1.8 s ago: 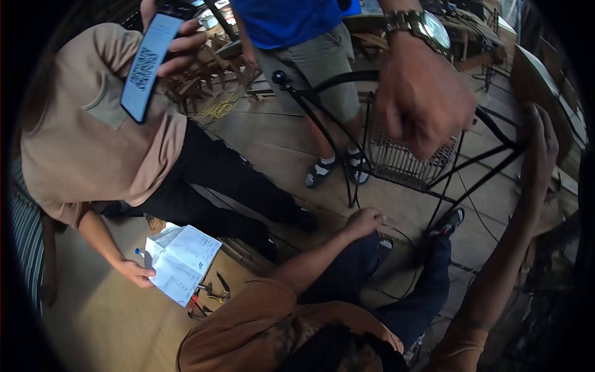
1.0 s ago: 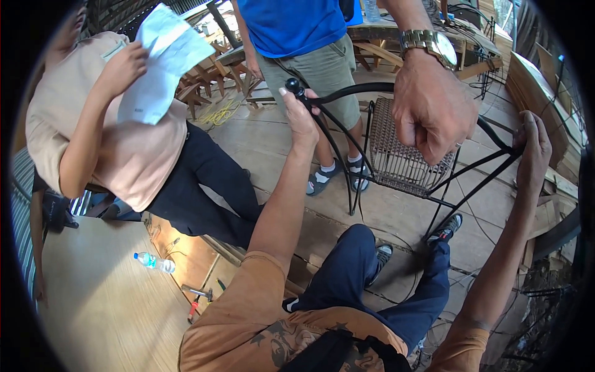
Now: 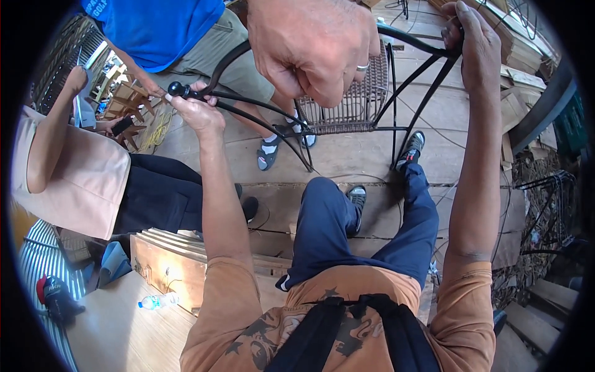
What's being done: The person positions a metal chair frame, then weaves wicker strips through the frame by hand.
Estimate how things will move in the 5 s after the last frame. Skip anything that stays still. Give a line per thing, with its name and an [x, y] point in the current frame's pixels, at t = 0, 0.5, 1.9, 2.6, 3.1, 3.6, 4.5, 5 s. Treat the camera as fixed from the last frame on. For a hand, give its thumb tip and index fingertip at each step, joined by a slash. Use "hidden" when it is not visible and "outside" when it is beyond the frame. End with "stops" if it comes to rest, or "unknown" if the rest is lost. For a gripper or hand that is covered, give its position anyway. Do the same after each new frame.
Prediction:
black metal chair with woven wicker seat: [344, 108] [342, 112] hidden [334, 95] [329, 94] [331, 95] [333, 88] [346, 99]
left hand: [171, 92]/[195, 85] [186, 105]/[212, 93] [141, 186]/[142, 188] [242, 134]/[235, 125] [224, 98]/[246, 101] [253, 115]/[253, 116] unknown

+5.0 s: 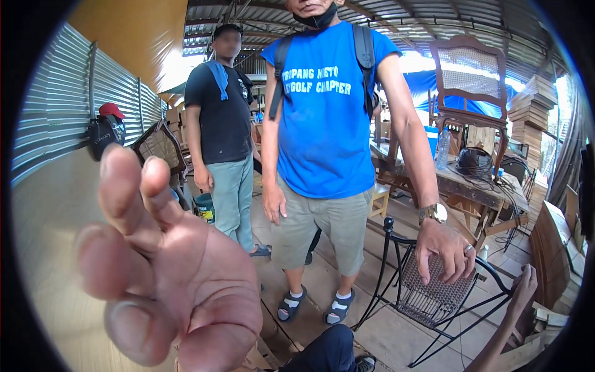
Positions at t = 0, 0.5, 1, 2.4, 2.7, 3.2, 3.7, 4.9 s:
black metal chair with woven wicker seat: [433, 293] [427, 289] [422, 286] [441, 288] [442, 285] [436, 285] stops
left hand: outside/[82, 329] [337, 292]/[339, 297] [361, 347]/[362, 333] [378, 297]/[398, 309] [381, 359]/[392, 343] [377, 357]/[388, 342] unknown

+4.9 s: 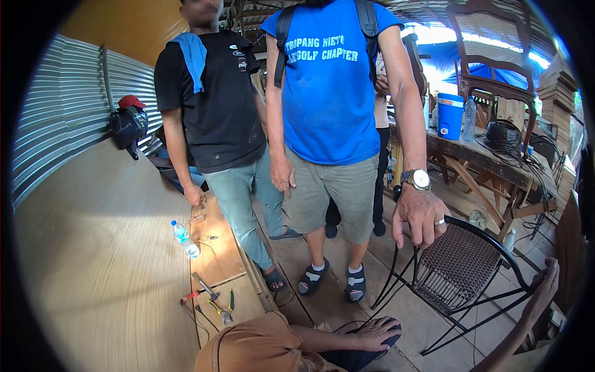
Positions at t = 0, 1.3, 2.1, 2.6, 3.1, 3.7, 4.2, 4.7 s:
black metal chair with woven wicker seat: [453, 268] [460, 271] [467, 273] [463, 276] [453, 269] stops
left hand: [386, 346]/[399, 330] [397, 345]/[405, 334] [395, 345]/[404, 334] [396, 336]/[399, 330] [395, 305]/[395, 307] [402, 249]/[397, 257] [398, 247]/[394, 256] [397, 244]/[393, 255]
right hand: [556, 261]/[547, 260] [555, 262]/[544, 264] [555, 261]/[544, 261] [555, 262]/[546, 259] [558, 267]/[551, 259] [516, 321]/[508, 308] [509, 310]/[502, 305] [508, 315]/[501, 307]

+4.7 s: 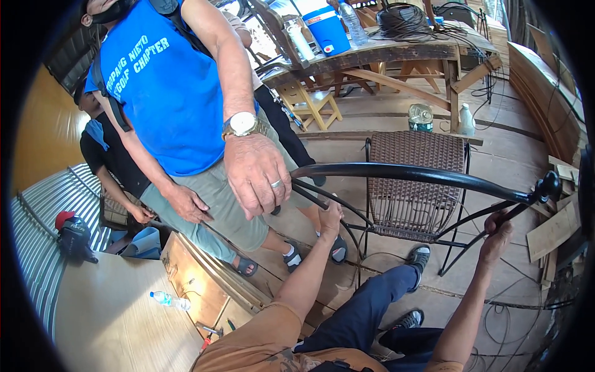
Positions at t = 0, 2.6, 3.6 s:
black metal chair with woven wicker seat: [414, 191] [378, 171] [378, 159]
long brown wicker strip: hidden [326, 197] [331, 184]
left hand: [334, 195]/[337, 209] [319, 113]/[325, 122] [321, 109]/[328, 118]

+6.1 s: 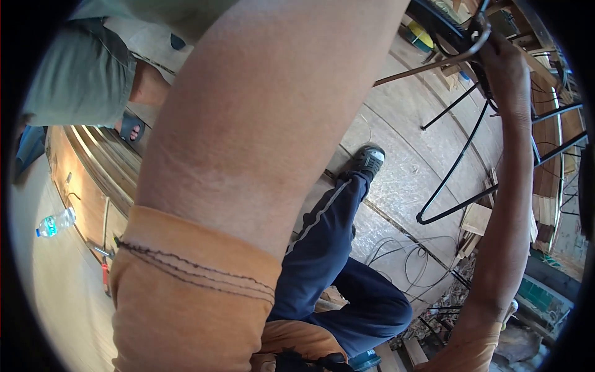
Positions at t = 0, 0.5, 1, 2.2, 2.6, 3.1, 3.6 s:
black metal chair with woven wicker seat: [456, 39] [463, 44] [473, 53] [485, 217] [472, 232] [510, 290] [510, 290]
long brown wicker strip: [446, 61] [464, 58] [450, 63] hidden hidden hidden hidden
right hand: [478, 38]/[478, 39] [479, 47]/[474, 36] [516, 49]/[505, 49] [484, 256]/[461, 237] [463, 266]/[451, 244] [484, 312]/[485, 302] [435, 209]/[428, 198]

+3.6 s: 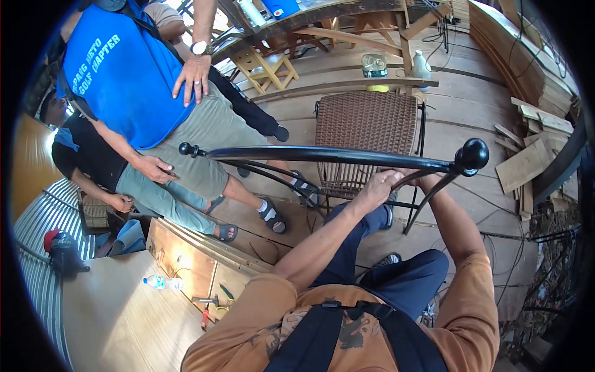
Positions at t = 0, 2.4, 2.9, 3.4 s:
long brown wicker strip: hidden [568, 263] [578, 219] [484, 113]
left hand: [399, 174]/[402, 182] [378, 122]/[388, 123] [378, 106]/[385, 106] [446, 72]/[457, 78]

